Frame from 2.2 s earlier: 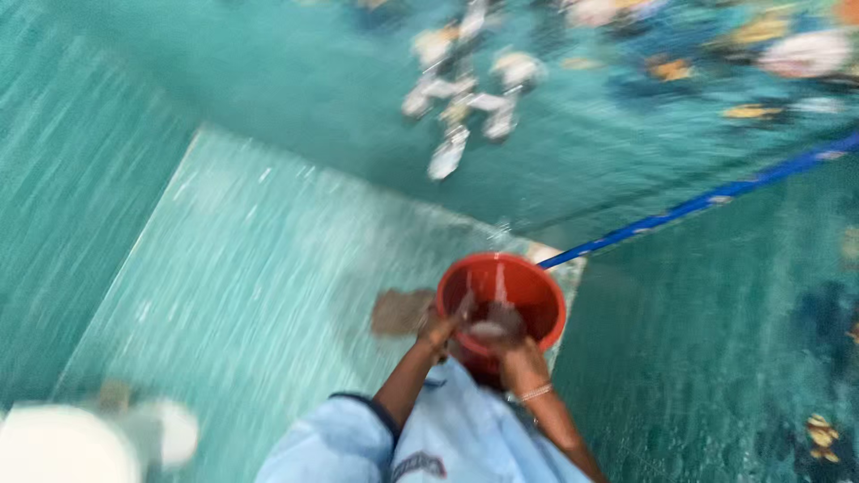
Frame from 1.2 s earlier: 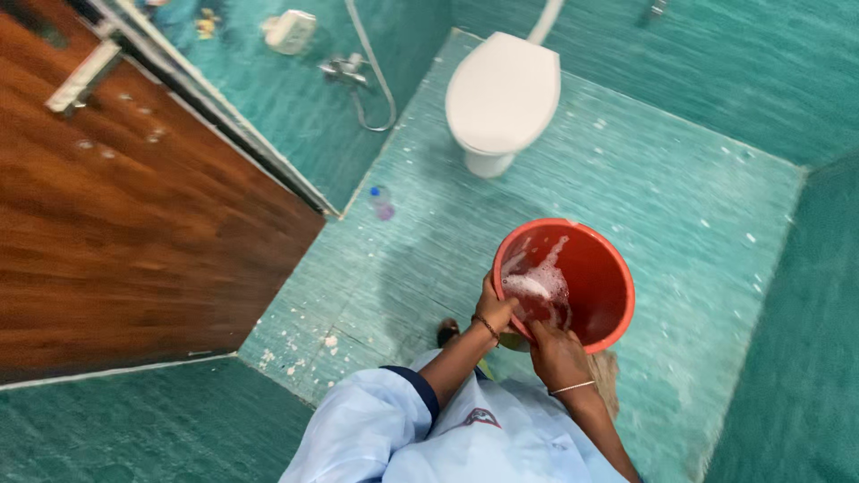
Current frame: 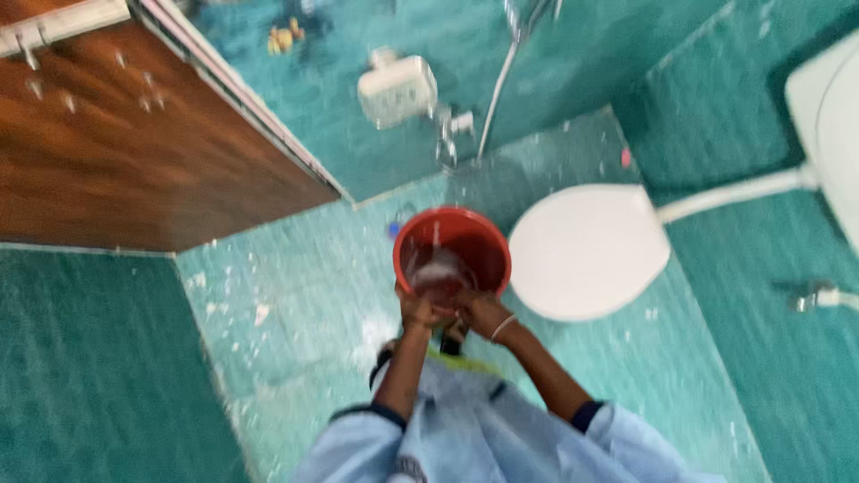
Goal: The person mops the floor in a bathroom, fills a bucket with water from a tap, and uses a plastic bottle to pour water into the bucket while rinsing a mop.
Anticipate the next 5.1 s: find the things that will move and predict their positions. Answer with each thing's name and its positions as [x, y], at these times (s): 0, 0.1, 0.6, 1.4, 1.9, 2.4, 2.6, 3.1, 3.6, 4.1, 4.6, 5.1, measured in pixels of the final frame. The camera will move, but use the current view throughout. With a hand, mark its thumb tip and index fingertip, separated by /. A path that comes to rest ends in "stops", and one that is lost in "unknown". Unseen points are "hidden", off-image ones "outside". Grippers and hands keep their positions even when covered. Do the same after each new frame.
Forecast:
red plastic bucket: [451, 260] [456, 266] [453, 212] [451, 216] [456, 202] [455, 207] [453, 200] [460, 217] [452, 211] [463, 200] [455, 210] [461, 199]
left hand: [433, 293]/[407, 270] [440, 278]/[414, 254] [437, 235]/[411, 221] [437, 244]/[415, 225] [438, 232]/[419, 212] [438, 232]/[422, 214] [431, 240]/[416, 220] [437, 243]/[421, 225] [428, 248]/[417, 231] [435, 229]/[425, 217] [432, 234]/[426, 227] [438, 227]/[429, 218]
right hand: [461, 318]/[464, 317] [463, 306]/[459, 289] [460, 251]/[454, 243] [451, 138]/[457, 127] [466, 124]/[457, 111] [469, 150]/[472, 140] [446, 248]/[439, 232] [469, 267]/[457, 260] [465, 251]/[458, 243] [469, 244]/[461, 238] [466, 244]/[455, 236] [471, 239]/[458, 233]

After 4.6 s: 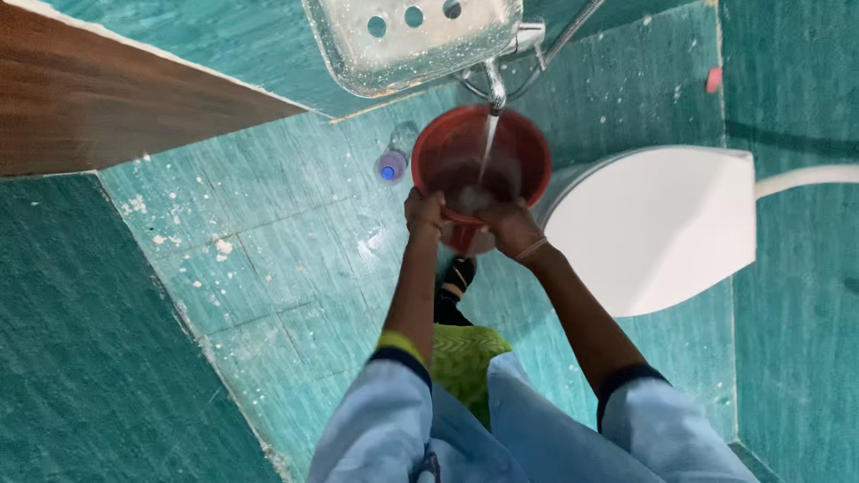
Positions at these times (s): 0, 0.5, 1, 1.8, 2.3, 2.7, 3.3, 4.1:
red plastic bucket: [481, 168] [490, 152] [480, 154] [475, 193] [375, 330] [367, 410] [307, 481] [331, 406]
left hand: [441, 196]/[434, 182] [451, 187]/[439, 170] [443, 193]/[428, 174] [455, 241]/[442, 227] [399, 342]/[390, 340] [373, 422]/[374, 409] outside/[369, 481] [369, 414]/[374, 406]
right hand: [492, 229]/[476, 216] [500, 221]/[481, 210] [520, 68]/[526, 23] [486, 285]/[475, 255] [420, 345]/[415, 345] [377, 429]/[376, 423] outside/[358, 481] [381, 420]/[379, 411]

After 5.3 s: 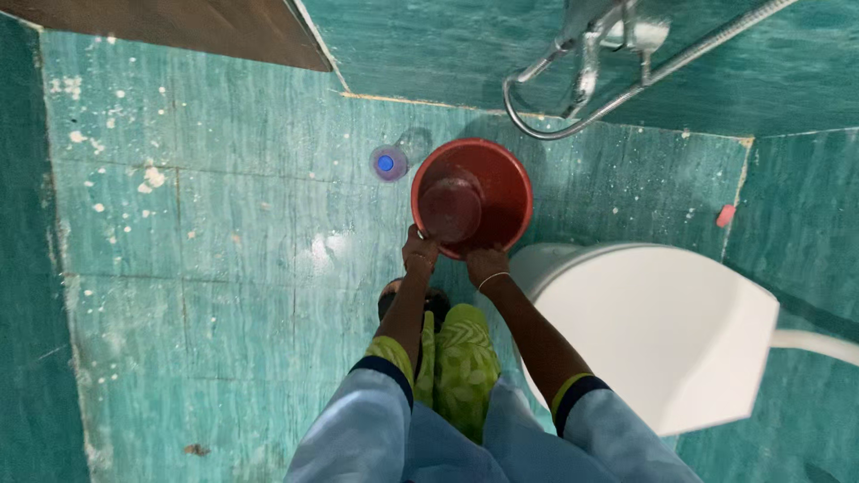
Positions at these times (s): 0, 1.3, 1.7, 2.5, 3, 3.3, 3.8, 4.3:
red plastic bucket: [471, 199] [480, 171] [480, 171] [480, 171] [480, 171] [483, 172] [476, 191] [476, 191]
clear plastic bottle with blue cap: [392, 161] [392, 161] [392, 161] [392, 161] [392, 161] [392, 161] [392, 161] [385, 187]
chrome tap handle: [648, 40] [639, 27] [644, 20] [638, 39] stops
left hand: [442, 230]/[424, 226] [485, 233]/[483, 218] [451, 261]/[452, 248] [430, 308]/[425, 293] [398, 301]/[398, 284] [370, 307]/[374, 298] [378, 281]/[382, 270] [361, 303]/[365, 293]
right hand: [475, 265]/[475, 268] [644, 31]/[641, 30] [647, 36]/outside [510, 273]/[518, 233] [457, 270]/[448, 251] [456, 245]/[450, 231] [402, 207]/[398, 186] [386, 213]/[379, 208]

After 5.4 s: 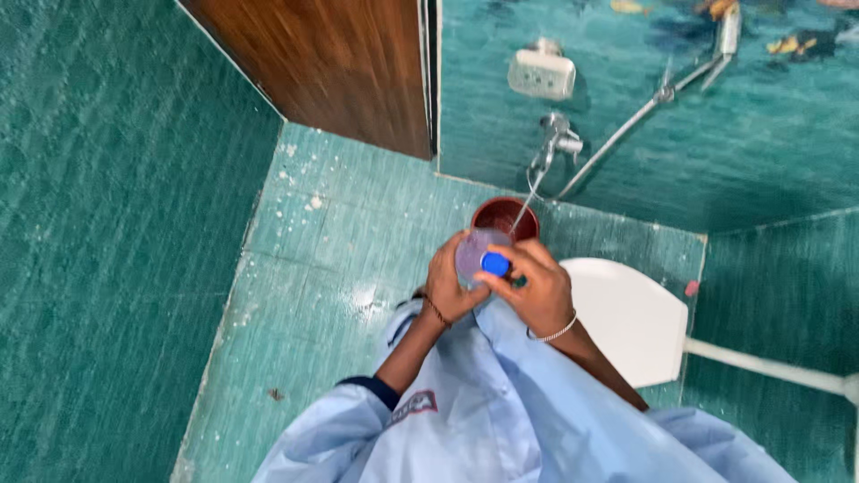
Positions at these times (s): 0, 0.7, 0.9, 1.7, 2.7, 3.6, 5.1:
clear plastic bottle with blue cap: [482, 256] [458, 221] [452, 217] [482, 288] [506, 314] [497, 321] [452, 292]
left hand: [488, 283]/[461, 232] [460, 258]/[446, 195] [453, 251]/[444, 188] [468, 313]/[494, 261] [489, 335]/[517, 283] [474, 341]/[506, 293] [441, 315]/[455, 264]
right hand: [479, 279]/[494, 249] [429, 253]/[450, 218] [416, 246]/[437, 214] [463, 299]/[496, 278] [495, 329]/[526, 312] [484, 339]/[514, 323] [447, 317]/[460, 290]

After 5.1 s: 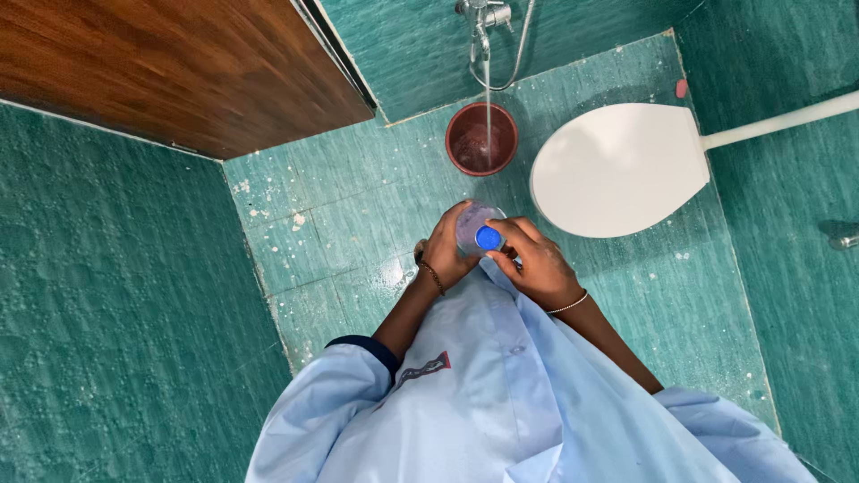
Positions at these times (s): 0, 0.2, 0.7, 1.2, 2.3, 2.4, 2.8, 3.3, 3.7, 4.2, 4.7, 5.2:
clear plastic bottle with blue cap: [479, 229] [476, 231] [468, 233] [469, 231] [466, 222] stops
left hand: [481, 255]/[466, 203] [478, 257]/[461, 205] [472, 260]/[453, 208] [470, 258]/[455, 206] [461, 252]/[451, 200] stops
right hand: [490, 256]/[488, 224] [484, 256]/[483, 226] [478, 257]/[477, 229] [479, 255]/[476, 225] stops

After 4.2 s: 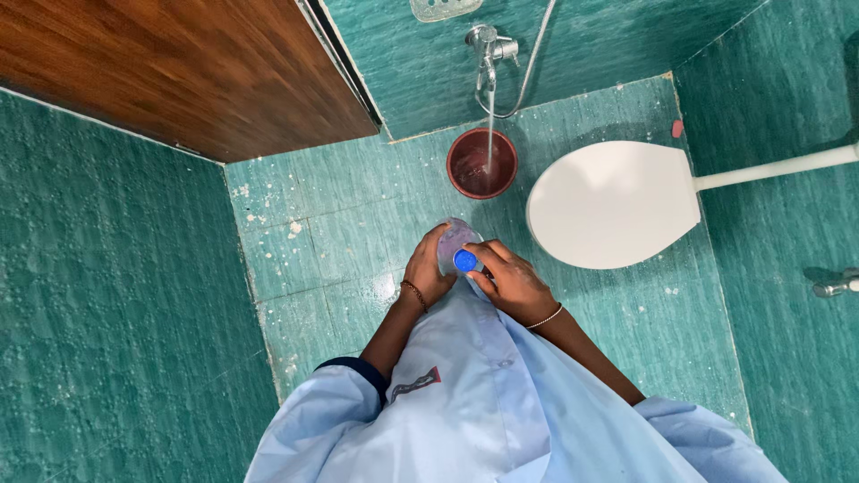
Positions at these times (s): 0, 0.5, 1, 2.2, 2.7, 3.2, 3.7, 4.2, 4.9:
clear plastic bottle with blue cap: [458, 247] [459, 248] [462, 249] [463, 251] [468, 251] [481, 250] [486, 259] [484, 256] [463, 235]
left hand: [454, 275]/[446, 224] [455, 275]/[447, 225] [458, 276]/[450, 226] [458, 276]/[450, 226] [464, 277]/[454, 228] [477, 279]/[464, 230] [486, 284]/[466, 239] [482, 280]/[465, 234] [455, 263]/[446, 213]
right hand: [469, 276]/[465, 246] [470, 276]/[466, 247] [474, 276]/[470, 248] [475, 277]/[470, 249] [483, 276]/[477, 249] [499, 274]/[491, 245] [505, 281]/[494, 256] [500, 280]/[491, 256] [474, 256]/[467, 230]

